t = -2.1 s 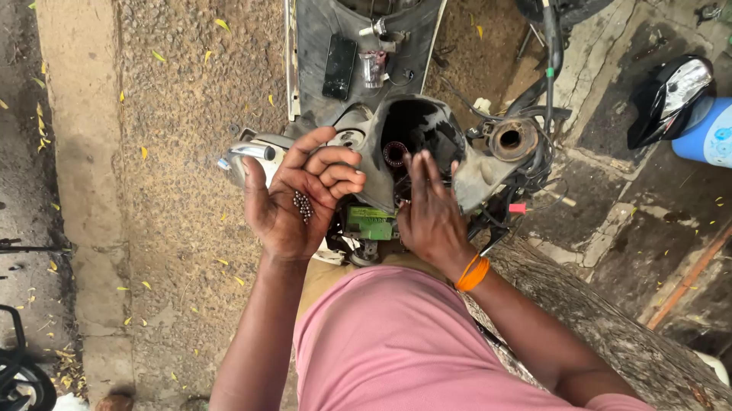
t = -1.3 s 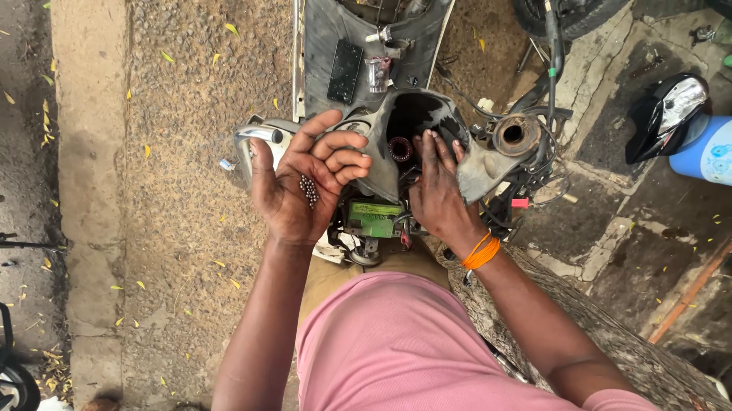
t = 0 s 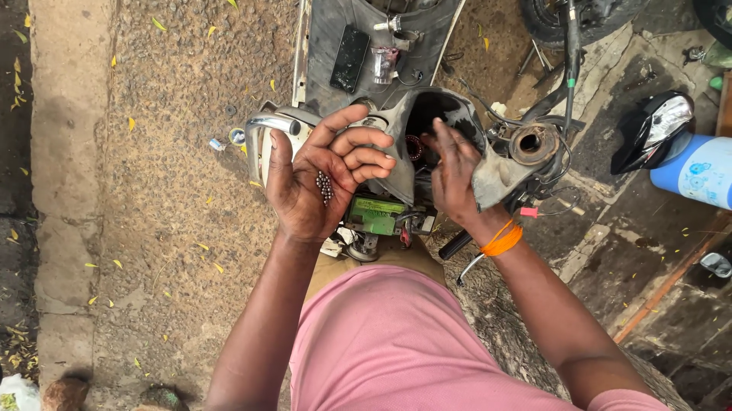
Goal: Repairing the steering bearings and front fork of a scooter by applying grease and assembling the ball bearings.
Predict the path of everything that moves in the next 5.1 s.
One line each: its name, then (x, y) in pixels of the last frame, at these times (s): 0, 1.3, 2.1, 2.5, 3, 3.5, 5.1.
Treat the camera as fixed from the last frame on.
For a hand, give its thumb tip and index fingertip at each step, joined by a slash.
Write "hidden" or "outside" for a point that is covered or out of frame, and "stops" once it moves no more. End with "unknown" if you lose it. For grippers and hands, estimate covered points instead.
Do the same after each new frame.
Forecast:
bunch of small steel ball bearings: (324, 187) (325, 183) (325, 182) (327, 184) (327, 182) (328, 182) (312, 133)
left hand: (267, 131)/(364, 109) (265, 128)/(362, 107) (264, 128)/(360, 110) (266, 127)/(363, 110) (268, 128)/(364, 105) (264, 126)/(360, 103) (257, 72)/(361, 71)
right hand: (446, 164)/(440, 118) (436, 162)/(432, 117) (428, 176)/(452, 118) (433, 168)/(440, 116) (434, 177)/(455, 122) (415, 205)/(415, 178) outside

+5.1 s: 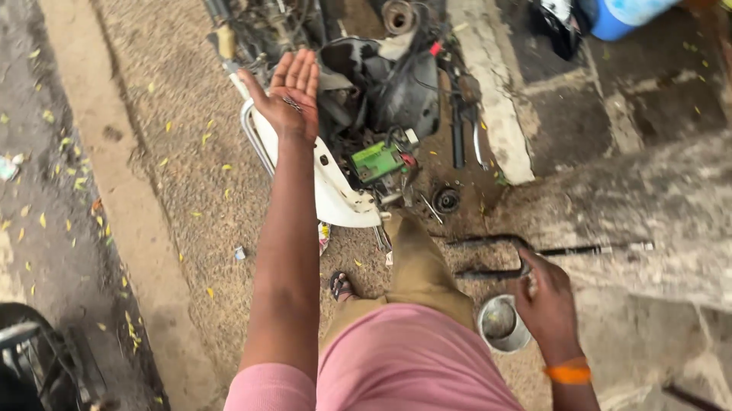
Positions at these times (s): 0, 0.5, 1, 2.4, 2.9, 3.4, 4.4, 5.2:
bunch of small steel ball bearings: (292, 104) hidden hidden (471, 327) hidden hidden hidden hidden
right hand: (520, 279)/(525, 250) (559, 362)/(561, 336) (606, 396)/(608, 373) (493, 336)/(485, 315) (463, 339)/(455, 322) (464, 350)/(448, 337) (321, 317)/(318, 324) (289, 237)/(289, 237)

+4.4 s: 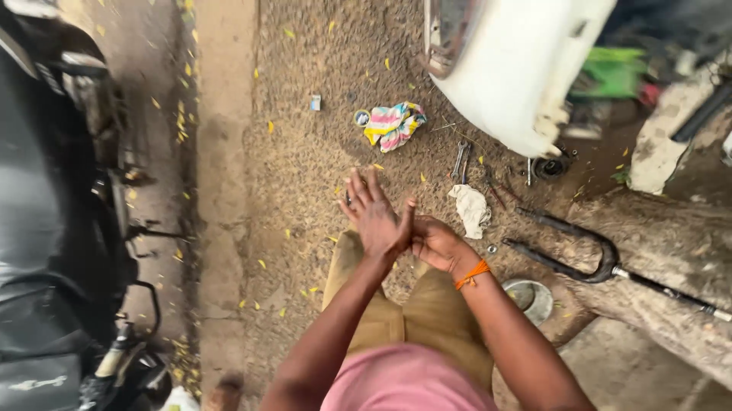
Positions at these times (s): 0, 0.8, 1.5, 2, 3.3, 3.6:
left hand: (417, 200)/(368, 169) (357, 162)/(377, 161) (341, 155)/(352, 155) (342, 153)/(353, 153) (347, 145)/(356, 143) (340, 152)/(350, 150)
right hand: (408, 221)/(401, 226) (373, 115)/(373, 114) (373, 117)/(374, 115) (372, 117)/(372, 116) (379, 114)/(376, 112) (377, 135)/(379, 139)

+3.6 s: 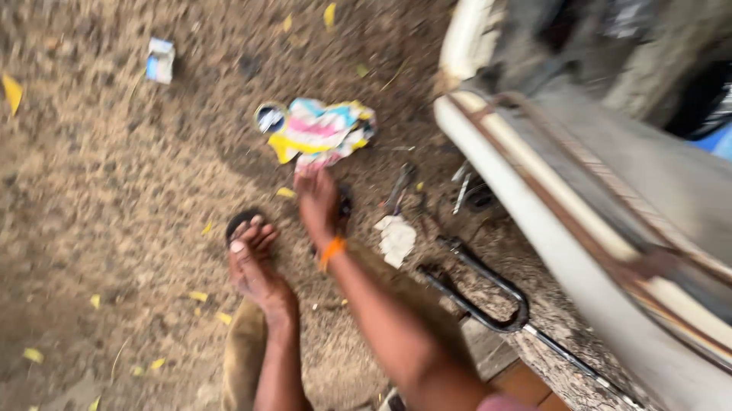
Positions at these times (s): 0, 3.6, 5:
left hand: (240, 244)/(258, 227) outside outside
right hand: (302, 171)/(304, 176) outside outside

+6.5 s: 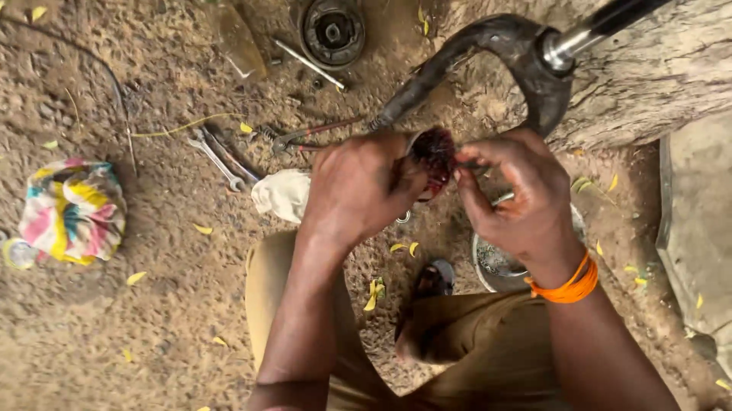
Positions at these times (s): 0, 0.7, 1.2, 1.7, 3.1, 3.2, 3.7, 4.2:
clear plastic cup of red grease: (431, 161) (374, 168) (351, 177) (340, 177) (347, 161) (349, 161) (345, 154) (342, 160)
left hand: (406, 174)/(388, 174) (352, 199)/(334, 188) (325, 195)/(310, 184) (314, 193)/(297, 185) (320, 174)/(300, 172) (319, 176)/(300, 174) (316, 163)/(301, 161) (317, 167)/(304, 159)
right hand: (463, 170)/(468, 144) (378, 207)/(369, 186) (371, 185)/(375, 182) (360, 198)/(363, 186) (405, 149)/(399, 121) (400, 153)/(386, 124) (369, 186)/(358, 168) (352, 201)/(338, 171)

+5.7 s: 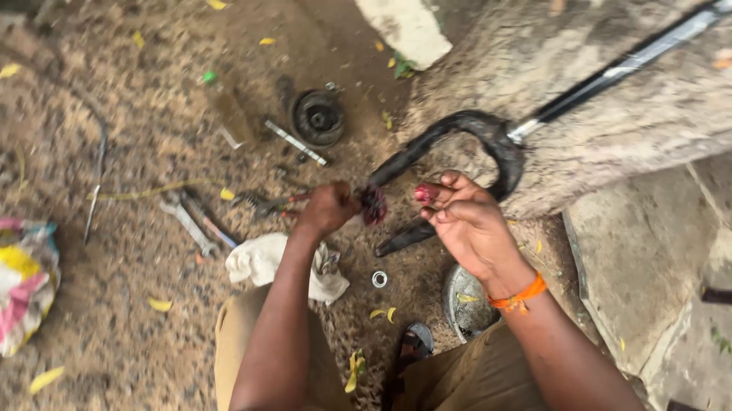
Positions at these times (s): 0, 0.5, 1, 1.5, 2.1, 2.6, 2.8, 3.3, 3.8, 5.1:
clear plastic cup of red grease: (371, 205) (343, 259) (350, 254) (360, 240) stops
left hand: (355, 205)/(344, 203) (344, 250)/(337, 249) (339, 245)/(335, 239) (392, 201)/(374, 198) (478, 136)/(477, 122) (489, 142)/(486, 116) (488, 144)/(486, 118) (490, 144)/(486, 120) (490, 147)/(484, 125) (504, 161)/(510, 145)
right hand: (445, 215)/(445, 181) (528, 185)/(543, 174) (568, 170)/(580, 158) (557, 152)/(553, 141) (542, 176)/(553, 164) (483, 176)/(530, 135) (496, 175)/(536, 137) (492, 184)/(529, 148) (496, 178)/(530, 147) (517, 173)/(531, 158)

